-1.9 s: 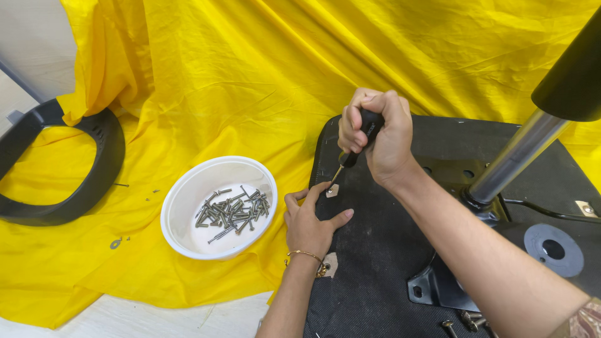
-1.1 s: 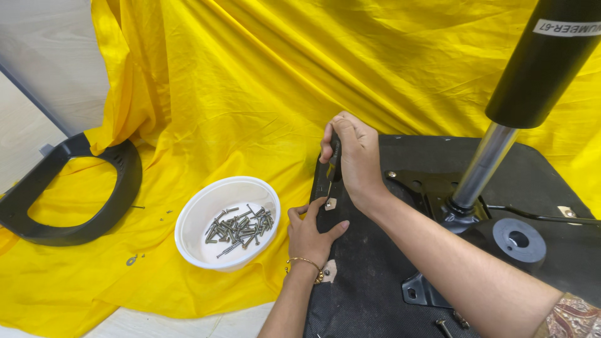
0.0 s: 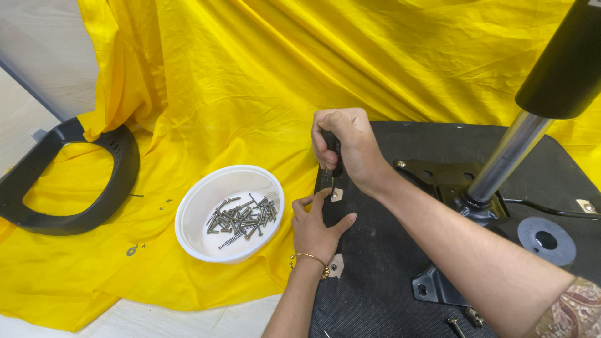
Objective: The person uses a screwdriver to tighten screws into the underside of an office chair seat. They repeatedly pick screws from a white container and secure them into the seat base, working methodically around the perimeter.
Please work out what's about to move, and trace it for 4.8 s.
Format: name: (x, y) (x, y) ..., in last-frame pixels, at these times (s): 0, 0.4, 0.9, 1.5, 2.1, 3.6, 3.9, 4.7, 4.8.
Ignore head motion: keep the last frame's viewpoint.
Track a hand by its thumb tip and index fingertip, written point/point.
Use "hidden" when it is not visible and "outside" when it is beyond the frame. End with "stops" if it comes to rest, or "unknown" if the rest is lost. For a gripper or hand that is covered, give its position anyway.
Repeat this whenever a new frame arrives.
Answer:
black-handled screwdriver: (334, 160) (333, 155) (339, 153) (352, 154) (354, 150) (350, 154) (338, 142) (362, 160) (358, 163)
right hand: (324, 114)/(325, 151) (325, 99)/(314, 126) (338, 89)/(328, 134) (357, 94)/(352, 127) (360, 95)/(366, 126) (346, 111)/(357, 126) (338, 91)/(333, 111) (377, 115)/(375, 135) (367, 123)/(366, 144)

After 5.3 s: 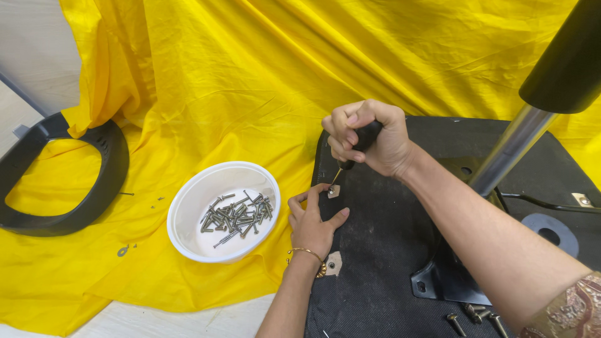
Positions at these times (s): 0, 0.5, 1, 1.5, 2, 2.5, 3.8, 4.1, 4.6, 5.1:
black-handled screwdriver: (352, 155) (351, 157) (379, 204) (393, 203) stops
left hand: (349, 214)/(328, 189) (349, 213)/(330, 186) (350, 213)/(329, 186) (344, 213)/(314, 192) stops
right hand: (357, 120)/(361, 140) (353, 123)/(351, 142) (356, 217)/(372, 208) (340, 208)/(341, 180) (332, 212)/(332, 194) (327, 207)/(335, 185) (320, 206)/(334, 183) (320, 209)/(328, 187) (332, 204)/(337, 185) (335, 213)/(337, 192)

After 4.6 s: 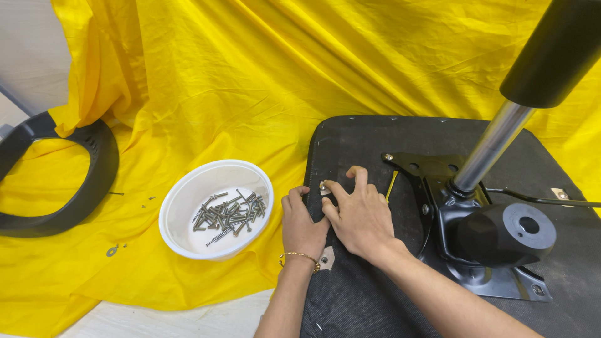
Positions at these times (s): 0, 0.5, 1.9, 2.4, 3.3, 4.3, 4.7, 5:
right hand: (325, 202)/(329, 183) (328, 210)/(329, 190) (320, 204)/(328, 179) (328, 205)/(332, 185) (327, 204)/(333, 186) (317, 198)/(323, 189) (316, 194)/(332, 183) (309, 198)/(317, 183)

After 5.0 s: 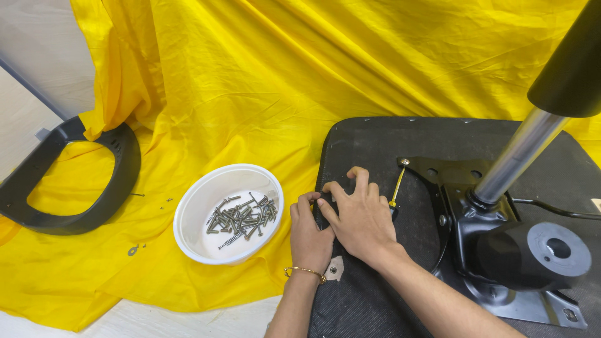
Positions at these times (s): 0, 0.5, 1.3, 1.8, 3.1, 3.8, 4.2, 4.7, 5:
left hand: (337, 212)/(317, 195) (341, 215)/(315, 196) (341, 217)/(316, 195) (336, 217)/(322, 186) (344, 219)/(321, 194) (342, 220)/(325, 191) (341, 220)/(334, 199) (340, 217)/(331, 192) (338, 222)/(336, 201)
right hand: (320, 203)/(329, 188) (328, 199)/(342, 195) (329, 203)/(342, 196) (326, 203)/(332, 184) (352, 206)/(353, 189) (339, 219)/(341, 193) (333, 214)/(339, 183) (333, 225)/(340, 189) (330, 218)/(338, 184)

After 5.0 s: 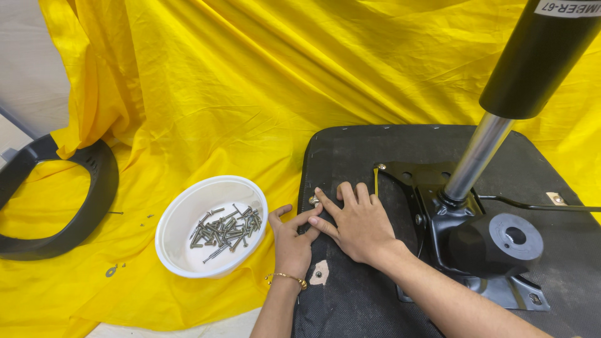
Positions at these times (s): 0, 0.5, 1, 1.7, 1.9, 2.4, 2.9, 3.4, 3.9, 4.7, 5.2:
black-handled screwdriver: (377, 192) (377, 192) (377, 192) (377, 192) (377, 192) (377, 192) (377, 192) (377, 192) (377, 192) (398, 329) (392, 312)
silver screw: (313, 200) (315, 193) (320, 200) (327, 210) hidden hidden hidden hidden hidden outside outside
left hand: (320, 226)/(318, 206) (317, 223)/(310, 194) (320, 220)/(315, 197) (313, 221)/(318, 204) (314, 221)/(323, 210) (328, 232)/(327, 207) (327, 242)/(318, 214) stops
right hand: (312, 222)/(318, 190) (313, 227)/(322, 192) (329, 215)/(319, 185) (334, 219)/(324, 204) (333, 225)/(334, 216) (341, 238)/(344, 232) (353, 289)/(347, 280) outside (489, 331)/(497, 320) outside outside/(404, 332)

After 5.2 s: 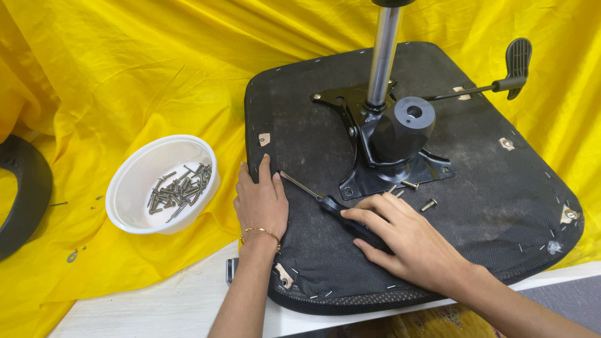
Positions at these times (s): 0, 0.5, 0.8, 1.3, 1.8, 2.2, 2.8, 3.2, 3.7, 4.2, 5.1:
black-handled screwdriver: (338, 209) (362, 200) (358, 212) (370, 224) (446, 233) (530, 217) outside outside (600, 163) (581, 155) (552, 139)
left hand: (275, 175)/(263, 156) (352, 208)/(340, 160) (356, 216)/(334, 152) (386, 212)/(339, 164) (430, 261)/(421, 213) (483, 291)/(498, 232) (513, 271)/(496, 211) (523, 262)/(494, 201) (523, 264)/(497, 196) (546, 212)/(527, 181) (514, 195)/(512, 184)
right hand: (358, 247)/(346, 215) (380, 222)/(396, 190) (381, 243)/(398, 220) (417, 277)/(428, 255) (535, 279)/(533, 243) outside outside outside outside outside outside

